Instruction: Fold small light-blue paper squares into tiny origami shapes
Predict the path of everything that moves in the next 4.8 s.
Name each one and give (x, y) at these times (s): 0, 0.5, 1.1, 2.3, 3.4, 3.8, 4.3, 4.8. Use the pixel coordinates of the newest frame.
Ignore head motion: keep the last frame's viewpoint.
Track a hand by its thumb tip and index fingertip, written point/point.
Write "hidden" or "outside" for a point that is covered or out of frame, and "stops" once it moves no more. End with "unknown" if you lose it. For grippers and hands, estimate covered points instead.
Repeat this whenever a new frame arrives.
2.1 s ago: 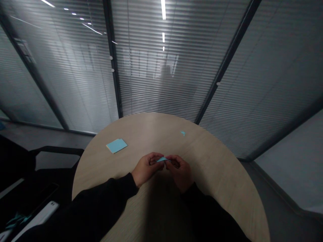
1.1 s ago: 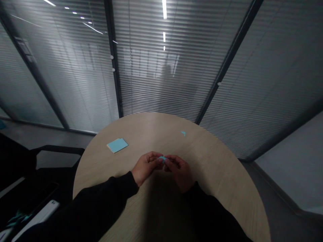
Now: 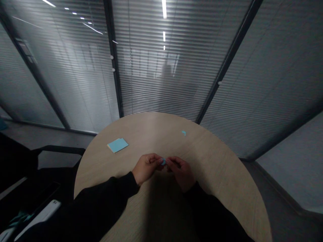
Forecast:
left hand: (165, 160)/(163, 163) (164, 160)/(162, 164) (164, 160)/(164, 167) (162, 159)/(161, 171) (166, 168)/(163, 171) (166, 166)/(164, 170) (165, 163)/(164, 161) (164, 163)/(164, 158)
right hand: (166, 160)/(166, 163) (165, 162)/(165, 165) (167, 161)/(167, 168) (167, 161)/(166, 169) (167, 164)/(167, 168) (169, 162)/(168, 166) (169, 161)/(170, 164) (171, 163)/(168, 162)

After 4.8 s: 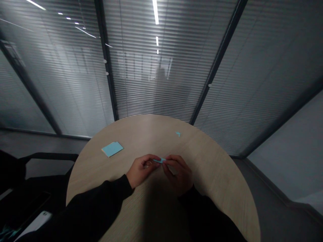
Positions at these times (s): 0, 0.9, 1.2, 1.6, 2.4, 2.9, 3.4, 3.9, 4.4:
left hand: (159, 164)/(160, 160) (158, 164)/(159, 161) (159, 165)/(159, 163) (159, 164)/(157, 160) (160, 163)/(158, 158) (160, 164)/(158, 157) (161, 166)/(155, 154) (159, 163)/(156, 158) (160, 166)/(159, 161)

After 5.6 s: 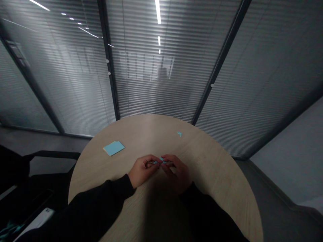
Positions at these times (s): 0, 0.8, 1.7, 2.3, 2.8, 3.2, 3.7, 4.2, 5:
left hand: (161, 165)/(161, 164) (162, 165)/(161, 163) (161, 163)/(160, 157) (162, 164)/(160, 167) (158, 164)/(159, 165) (157, 163)/(157, 165) (158, 160)/(157, 155) (159, 162)/(159, 162) (160, 165)/(158, 165)

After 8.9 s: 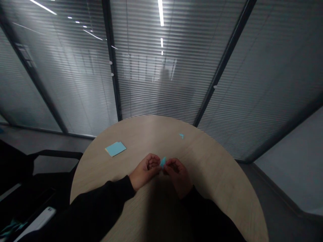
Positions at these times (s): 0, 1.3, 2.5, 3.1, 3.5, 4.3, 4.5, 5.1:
small folded light-blue paper: (163, 163) (160, 164) (161, 164) (162, 164) (161, 163) (156, 166) (156, 166) (159, 167)
left hand: (162, 167)/(160, 162) (162, 167)/(160, 163) (162, 166)/(160, 162) (162, 165)/(161, 161) (162, 165)/(160, 162) (162, 167)/(163, 174) (162, 167)/(159, 175) (161, 166)/(157, 175)
right hand: (164, 166)/(167, 165) (165, 168)/(162, 170) (163, 165)/(167, 162) (162, 166)/(166, 164) (162, 166)/(164, 164) (162, 167)/(164, 166) (163, 167)/(163, 170) (162, 167)/(162, 174)

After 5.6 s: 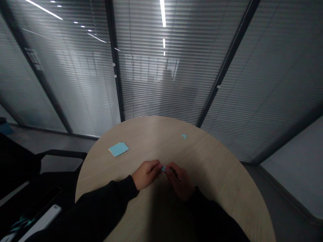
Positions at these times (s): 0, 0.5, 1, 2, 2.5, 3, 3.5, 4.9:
left hand: (163, 165)/(159, 175) (160, 159)/(159, 176) (163, 165)/(160, 176) (164, 167)/(163, 172) (166, 170)/(165, 172) (164, 166)/(164, 166) stops
right hand: (166, 168)/(167, 176) (167, 167)/(167, 174) (165, 169)/(164, 176) (166, 168)/(166, 176) (168, 169)/(167, 175) (169, 167)/(169, 167) (168, 167)/(170, 168) (166, 169)/(166, 167)

